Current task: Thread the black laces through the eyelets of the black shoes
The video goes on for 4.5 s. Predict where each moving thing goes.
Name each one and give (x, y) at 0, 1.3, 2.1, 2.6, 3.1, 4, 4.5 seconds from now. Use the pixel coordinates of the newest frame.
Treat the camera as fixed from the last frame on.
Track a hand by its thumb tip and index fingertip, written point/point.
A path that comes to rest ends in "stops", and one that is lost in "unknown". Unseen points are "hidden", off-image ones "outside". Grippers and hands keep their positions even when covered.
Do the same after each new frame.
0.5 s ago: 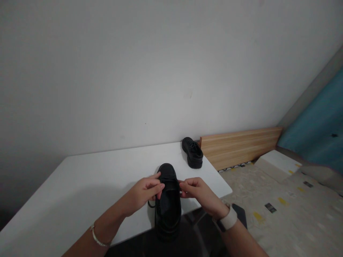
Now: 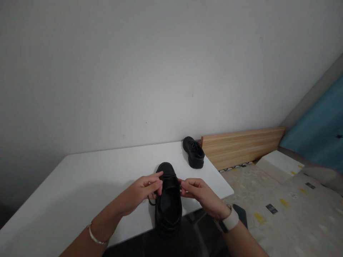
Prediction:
left hand: (163, 181)/(159, 196) (180, 182)/(184, 188) (151, 164)/(156, 167) (152, 177)/(155, 177) (158, 186)/(161, 189) (160, 186)/(165, 187) (160, 190)/(167, 190)
right hand: (181, 183)/(183, 196) (179, 175)/(175, 167) (197, 164)/(197, 167) (182, 182)/(182, 185) (180, 183)/(178, 186) (181, 186)/(174, 182) (180, 189)/(173, 189)

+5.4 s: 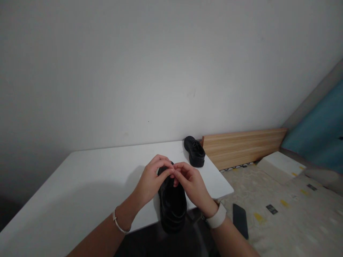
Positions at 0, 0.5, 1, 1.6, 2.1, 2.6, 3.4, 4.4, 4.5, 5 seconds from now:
black leather shoe: (172, 198) (172, 197) (171, 198) (169, 200) (167, 198) (169, 198) (168, 199) (167, 199) (167, 198) (166, 202)
black shoelace: (172, 172) (173, 175) (169, 181) (173, 180) (173, 182) (179, 180) (176, 183) (177, 185) (177, 186) (175, 180)
left hand: (173, 169)/(174, 172) (172, 178)/(176, 182) (175, 181)/(177, 187) (173, 180)/(175, 181) (166, 182)/(163, 186) (179, 181)/(178, 181) (172, 184)/(177, 186) (175, 184)/(171, 184) (175, 185)/(171, 184) (168, 181)/(173, 185)
right hand: (173, 169)/(172, 170) (175, 168)/(175, 167) (170, 175)/(167, 175) (176, 177)/(173, 180) (186, 179)/(186, 181) (184, 181)/(184, 184) (176, 181)/(171, 182) (180, 185)/(179, 190) (180, 188)/(179, 192) (176, 180)/(171, 180)

